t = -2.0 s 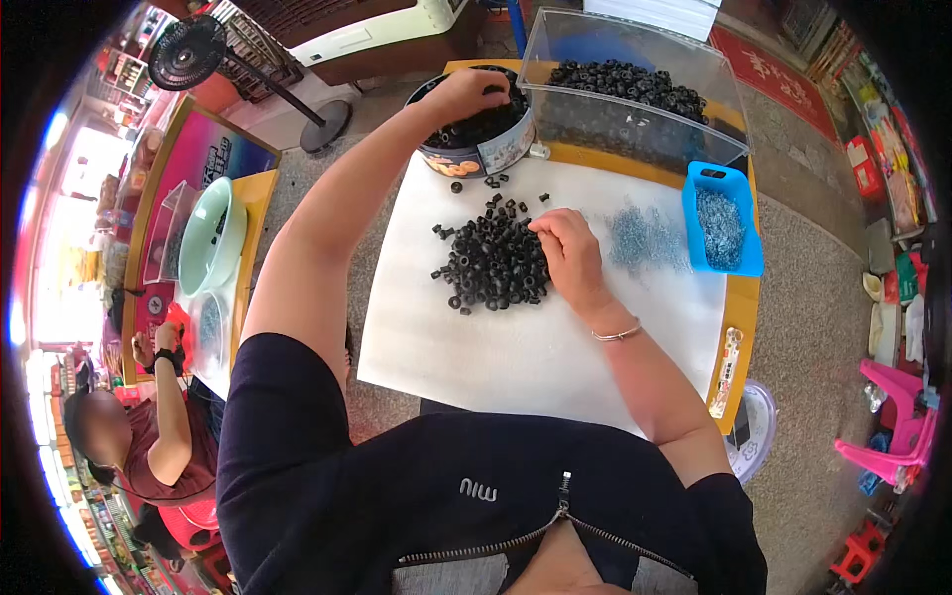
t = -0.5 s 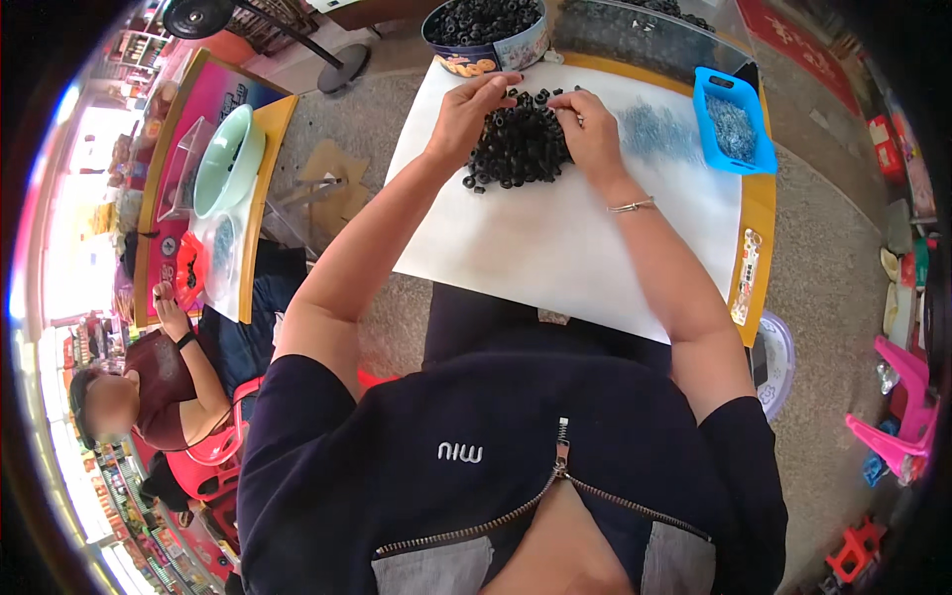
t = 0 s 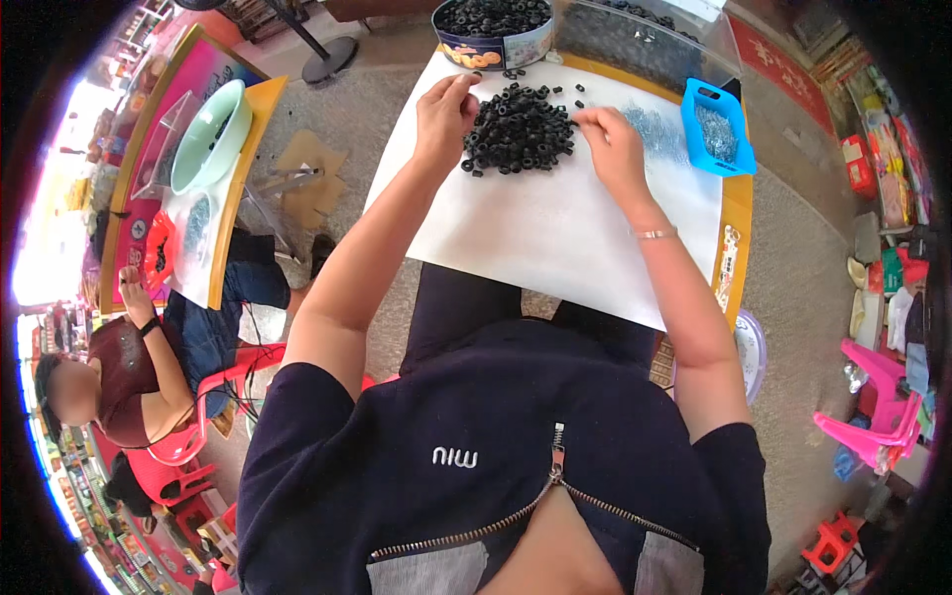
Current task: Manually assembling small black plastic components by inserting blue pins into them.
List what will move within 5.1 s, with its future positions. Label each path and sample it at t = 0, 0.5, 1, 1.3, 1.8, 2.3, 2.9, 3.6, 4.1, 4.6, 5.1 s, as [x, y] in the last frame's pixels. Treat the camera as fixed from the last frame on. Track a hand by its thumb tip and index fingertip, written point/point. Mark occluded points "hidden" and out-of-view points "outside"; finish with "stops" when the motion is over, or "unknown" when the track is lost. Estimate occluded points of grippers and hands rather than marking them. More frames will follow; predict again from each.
black plastic ring housing: hidden hidden hidden hidden hidden [543, 174] [551, 208] [539, 193] [542, 193] [537, 194] [531, 190]
left hand: [471, 81]/[482, 83] [473, 157]/[488, 163] [467, 161]/[480, 169] [476, 162]/[487, 169] [482, 162]/[493, 169] [541, 182]/[541, 166] [550, 214]/[554, 203] [528, 194]/[541, 184] [534, 198]/[546, 187] [525, 195]/[541, 187] [521, 190]/[535, 183]
right hand: [585, 123]/[580, 121] [632, 223]/[626, 217] [588, 196]/[587, 185] [543, 171]/[541, 159] [543, 165]/[542, 160] [553, 178]/[547, 175] [654, 176]/[658, 174] [549, 194]/[553, 192] [545, 196]/[557, 199] [548, 194]/[549, 196] [623, 180]/[625, 179]

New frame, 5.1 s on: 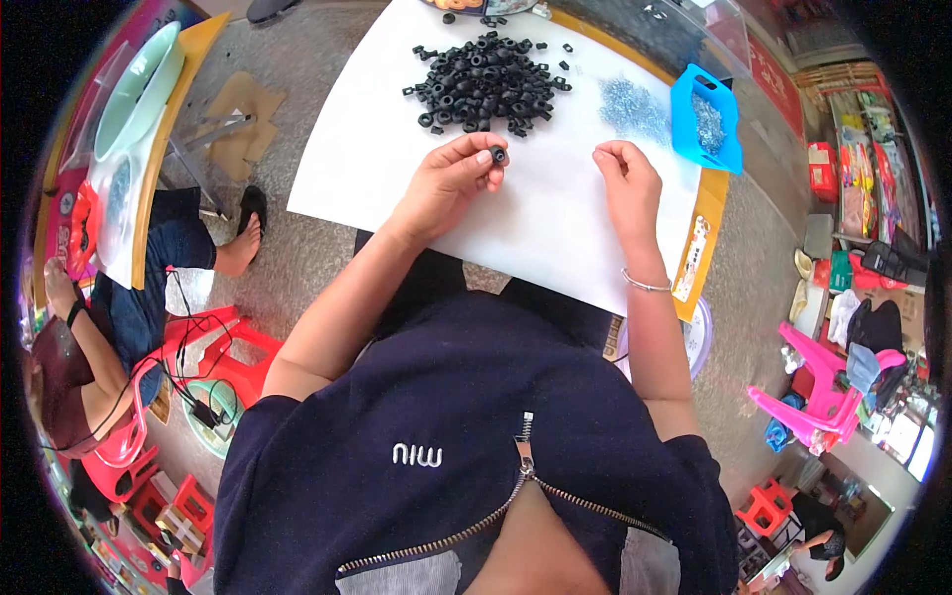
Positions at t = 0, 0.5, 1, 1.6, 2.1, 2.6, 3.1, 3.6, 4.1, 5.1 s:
small black plastic insert: hidden hidden hidden [565, 164] [564, 163] [561, 160] [570, 135] [512, 152] [508, 155] hidden
right hand: [599, 154]/[601, 152] [574, 104]/[577, 96] [568, 121]/[568, 115] [566, 180]/[580, 160] [566, 171]/[568, 167] [561, 169]/[563, 162] [578, 146]/[575, 136] [521, 160]/[521, 150] stops

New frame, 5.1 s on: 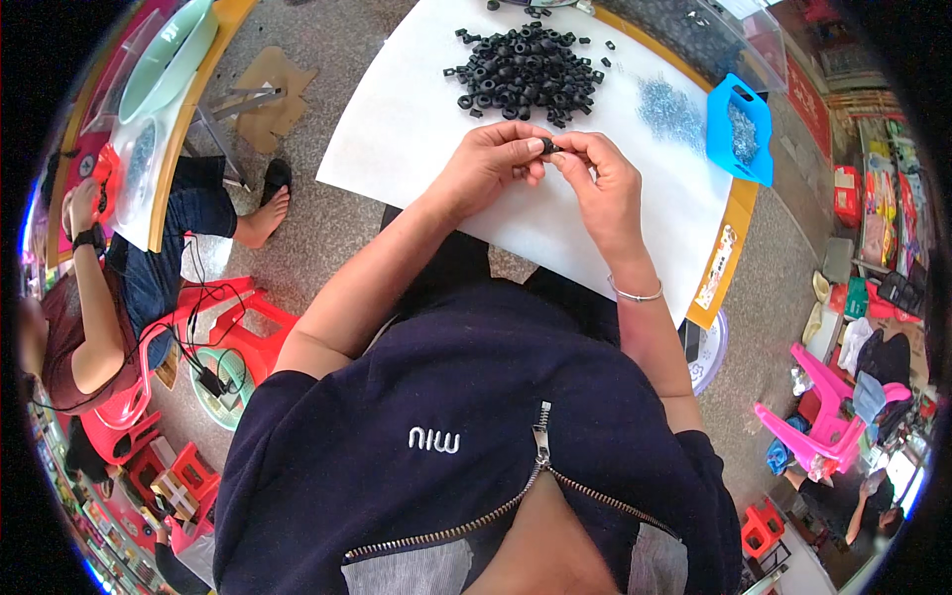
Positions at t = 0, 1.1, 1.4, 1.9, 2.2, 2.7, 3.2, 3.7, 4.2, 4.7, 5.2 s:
black plastic ring housing: hidden hidden hidden hidden hidden hidden hidden hidden hidden [565, 125] [528, 145]
left hand: [536, 142]/[546, 139] [538, 147]/[547, 139] [542, 150]/[549, 142] [540, 152]/[551, 146] [540, 149]/[550, 146] [540, 144]/[555, 145] [551, 152]/[574, 165] [517, 122]/[549, 129] [533, 133]/[559, 140] [533, 129]/[557, 130] [515, 128]/[537, 140]
right hand: [562, 155]/[560, 143] [566, 151]/[561, 143] [567, 153]/[562, 144] [558, 165]/[558, 151] [553, 162]/[552, 146] [563, 156]/[560, 145] [562, 160]/[547, 149] [678, 18]/[676, 6] [579, 109]/[584, 92] [571, 137]/[572, 125] [641, 154]/[649, 149]

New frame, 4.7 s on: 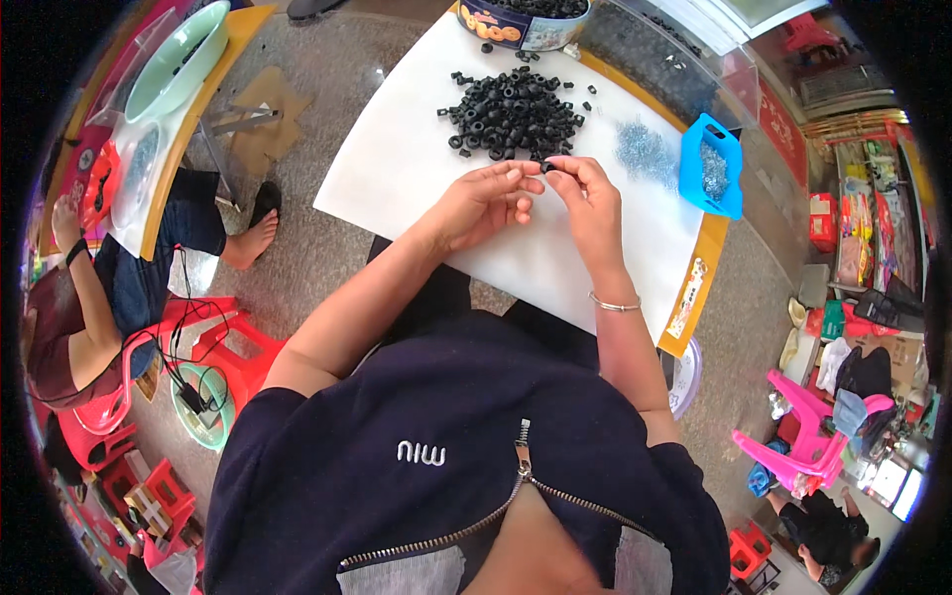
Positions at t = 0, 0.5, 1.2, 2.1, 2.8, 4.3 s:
black plastic ring housing: [546, 167] [512, 185] [519, 188] stops
left hand: [517, 170]/[539, 171] [501, 169]/[520, 181] [511, 172]/[527, 184] stops
right hand: [552, 178]/[552, 166] [616, 193]/[624, 188] [621, 204]/[625, 200] [616, 220]/[621, 215] [609, 213]/[609, 204] [602, 185]/[602, 187]

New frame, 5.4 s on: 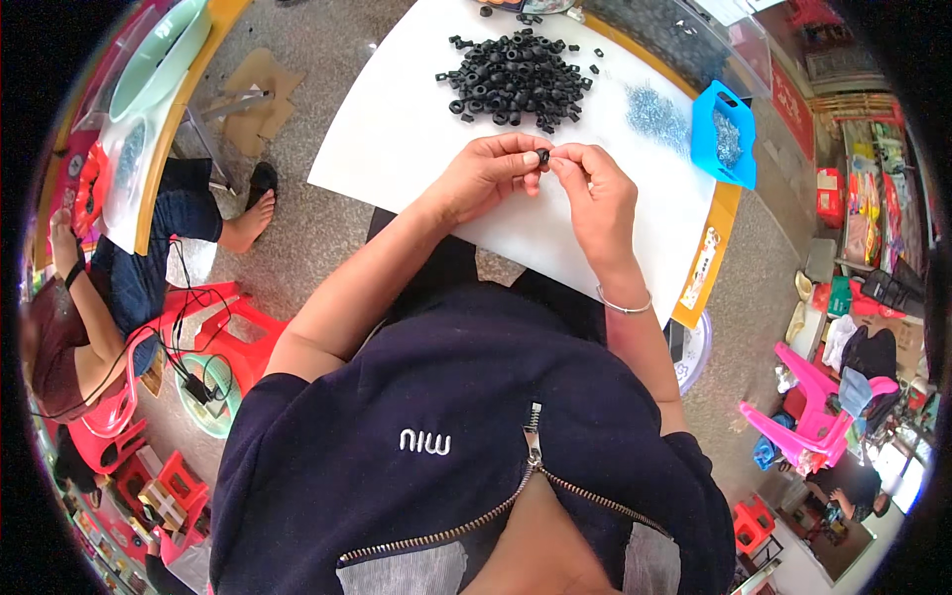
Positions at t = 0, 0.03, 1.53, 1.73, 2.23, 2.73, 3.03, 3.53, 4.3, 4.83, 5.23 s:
left hand: [534, 155]/[551, 150] [535, 157]/[551, 151] [529, 152]/[544, 146] [527, 152]/[545, 145] [535, 158]/[548, 150] [541, 162]/[550, 157] [543, 166]/[552, 160] [542, 155]/[553, 158] [564, 169]/[575, 179] [536, 131]/[558, 135] [526, 136]/[545, 145]
right hand: [559, 161]/[559, 155] [559, 161]/[560, 154] [565, 149]/[559, 140] [560, 154]/[555, 144] [562, 158]/[560, 148] [563, 163]/[561, 156] [560, 168]/[560, 159] [549, 172]/[551, 159] [565, 160]/[551, 150] [607, 110]/[600, 100] [667, 0]/outside

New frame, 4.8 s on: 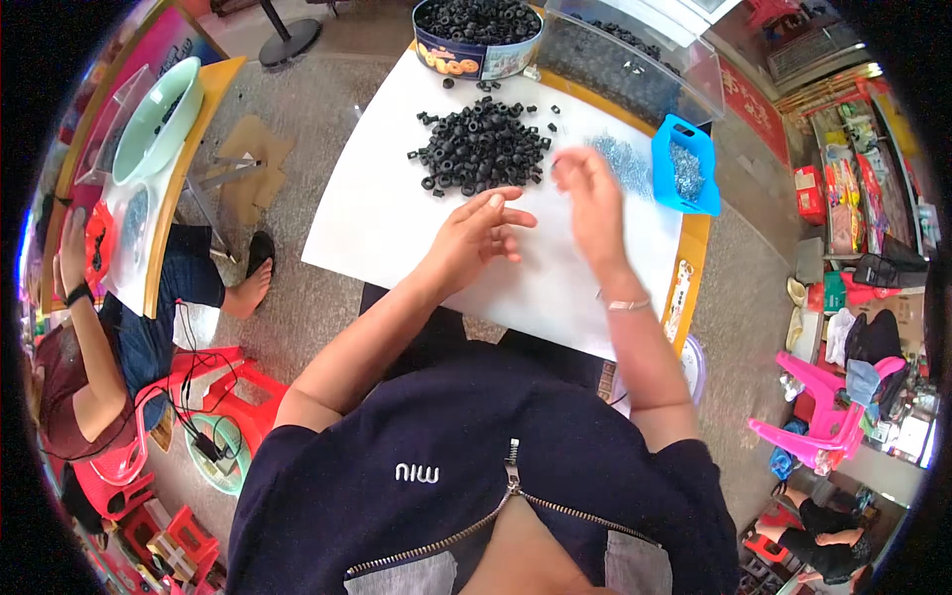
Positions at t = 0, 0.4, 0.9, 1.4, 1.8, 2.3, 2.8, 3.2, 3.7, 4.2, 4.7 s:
right hand: [564, 169]/[557, 160] [612, 44]/[617, 29] [517, 170]/[522, 155] [519, 173]/[524, 159] [530, 163]/[531, 150] [533, 167]/[535, 154] stops

